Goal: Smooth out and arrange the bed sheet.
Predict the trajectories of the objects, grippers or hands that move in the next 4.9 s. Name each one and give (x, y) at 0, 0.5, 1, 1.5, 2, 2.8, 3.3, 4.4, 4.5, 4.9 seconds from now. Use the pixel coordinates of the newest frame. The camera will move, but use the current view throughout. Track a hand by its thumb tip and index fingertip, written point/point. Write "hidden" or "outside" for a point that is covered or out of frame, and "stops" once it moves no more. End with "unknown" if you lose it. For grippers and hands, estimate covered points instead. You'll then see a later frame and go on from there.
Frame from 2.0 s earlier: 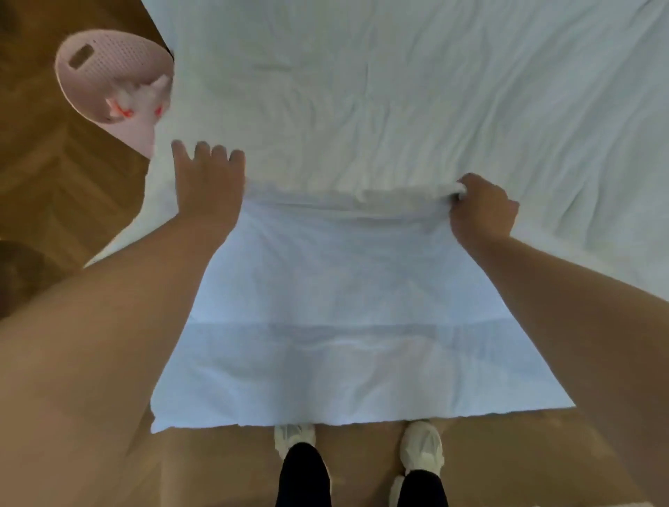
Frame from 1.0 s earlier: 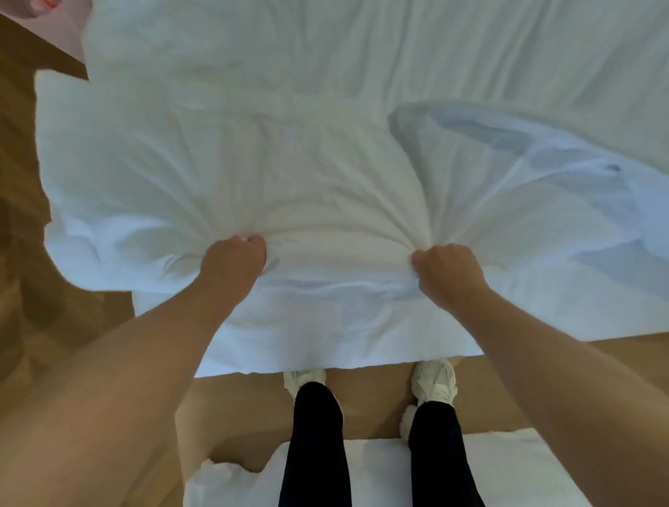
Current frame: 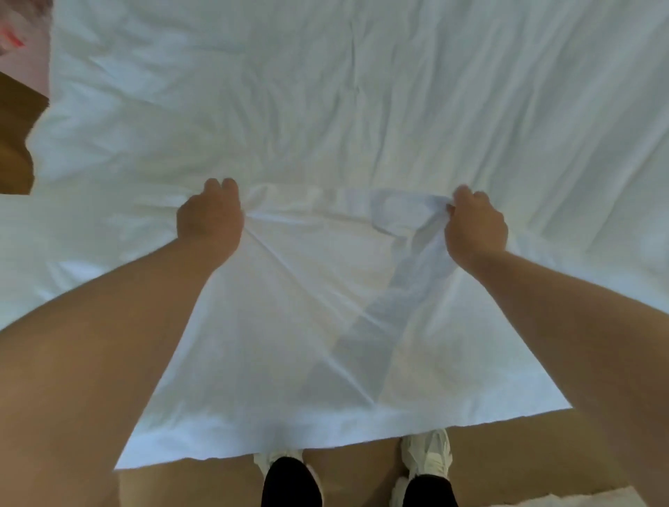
white duvet: (345, 193) (340, 176) (480, 150) (480, 150) outside outside outside outside outside outside
left hand: (229, 203)/(220, 189) (294, 236)/(256, 197) (445, 286)/(425, 239) (605, 286)/(622, 226) outside outside outside outside outside outside
right hand: (460, 207)/(459, 203) (383, 241)/(405, 199) (576, 298)/(575, 260) outside outside outside outside outside outside outside

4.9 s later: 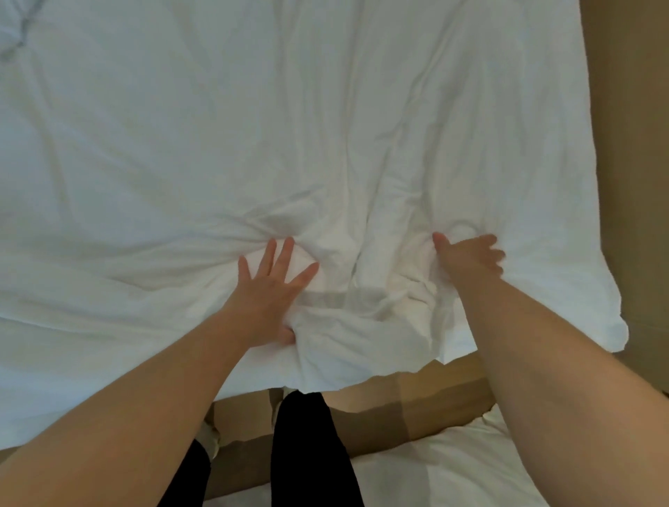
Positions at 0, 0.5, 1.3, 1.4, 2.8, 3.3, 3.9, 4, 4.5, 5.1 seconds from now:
white duvet: (293, 193) (314, 186) (147, 42) (128, 6) (143, 109) (338, 118) outside (306, 36) (337, 110) (362, 133)
left hand: (302, 329)/(316, 256) (313, 324)/(326, 278) outside outside (236, 333)/(261, 261) (414, 220)/(412, 209) (472, 195)/(467, 108) (446, 217)/(444, 132) (421, 236)/(441, 211) (411, 188)/(417, 149)
right hand: (439, 235)/(484, 243) (502, 256)/(518, 246) (276, 28)/(270, 6) outside (412, 348)/(432, 281) (558, 276)/(545, 270) (580, 184)/(571, 107) (552, 179)/(549, 105) (555, 196)/(537, 198) (576, 188)/(569, 169)

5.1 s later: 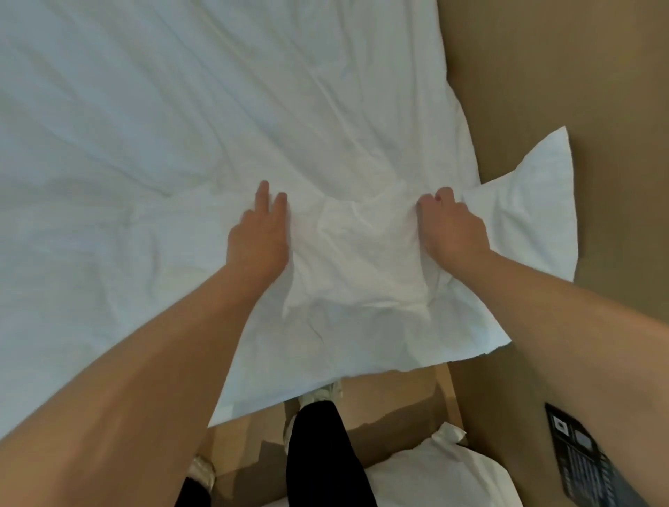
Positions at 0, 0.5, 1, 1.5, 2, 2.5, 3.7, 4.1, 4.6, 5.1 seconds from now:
white duvet: (240, 183) (251, 132) (262, 161) (265, 204) (222, 181) (275, 178) (342, 154) (325, 147) (265, 161) (124, 179)
left hand: (274, 234)/(279, 198) (232, 108)/(187, 54) (311, 221)/(289, 179) (243, 317)/(278, 275) (198, 313)/(195, 270) (337, 286)/(347, 240) (347, 299)/(353, 244) (346, 275)/(354, 231) (252, 235)/(233, 182) outside
right hand: (431, 219)/(427, 201) (416, 69)/(407, 36) (388, 209)/(406, 179) (447, 280)/(427, 242) (411, 277)/(415, 255) (470, 248)/(456, 263) (607, 240)/(609, 242) (565, 244)/(609, 216) (397, 222)/(420, 186) (142, 181)/(126, 134)

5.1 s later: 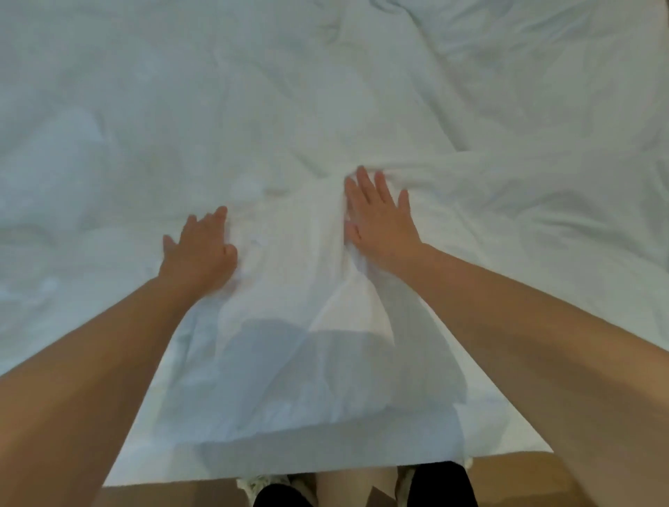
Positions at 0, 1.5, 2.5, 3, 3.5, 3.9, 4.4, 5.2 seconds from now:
white duvet: (334, 214) (80, 224) outside outside outside outside outside outside
left hand: (222, 245)/(218, 205) outside outside outside outside outside outside outside
right hand: (351, 219)/(348, 175) (120, 296)/(119, 252) outside outside outside outside outside (49, 235)/(63, 200)

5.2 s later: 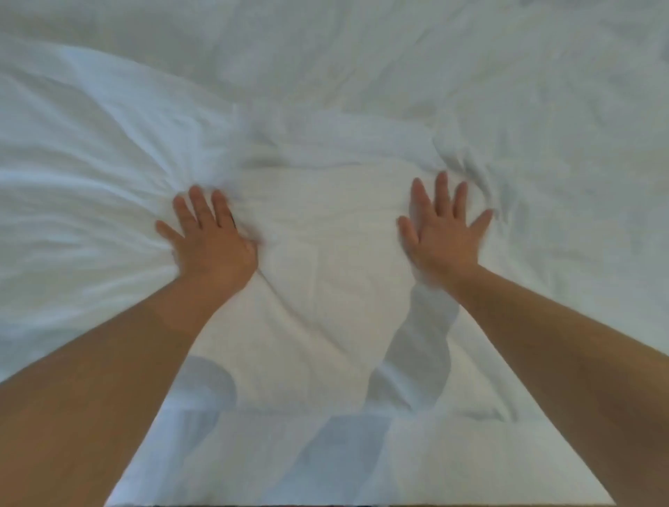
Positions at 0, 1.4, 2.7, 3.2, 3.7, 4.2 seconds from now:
white duvet: (334, 209) (668, 255) outside (621, 199) (579, 167) (642, 181)
left hand: (245, 230)/(211, 189) (658, 249)/(630, 211) (645, 184)/(642, 146) (511, 165)/(496, 150) (519, 155)/(496, 119) (632, 160)/(597, 128)
right hand: (404, 214)/(420, 179) outside outside outside (633, 179)/(644, 152) outside

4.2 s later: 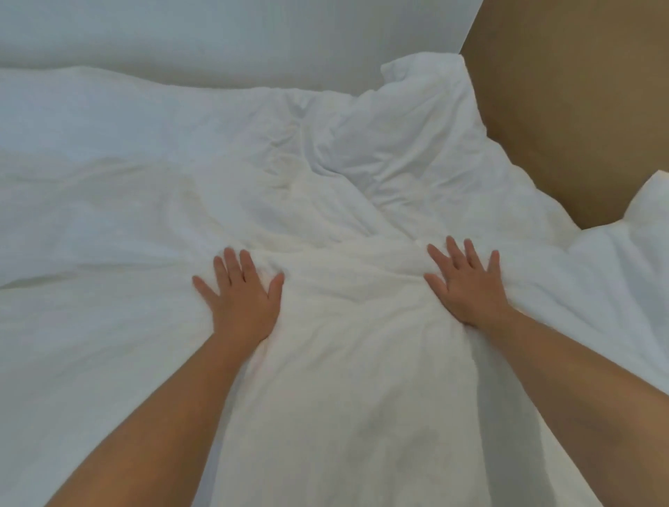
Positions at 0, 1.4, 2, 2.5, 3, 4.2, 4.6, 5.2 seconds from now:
white duvet: (314, 287) (413, 223) (412, 249) (427, 281) (439, 319) (452, 334) (473, 363) (475, 367)
left hand: (276, 274)/(240, 252) (420, 145)/(419, 101) (421, 240)/(429, 205) (448, 297)/(467, 268) (443, 262)/(457, 215) (635, 422)/(618, 411) (611, 477)/(569, 442) (435, 455)/(412, 394)
right hand: (430, 273)/(433, 245) (459, 210)/(466, 191) (492, 212)/(485, 210) (501, 212)/(501, 215) (638, 292)/(615, 281) outside outside (615, 480)/(580, 398)

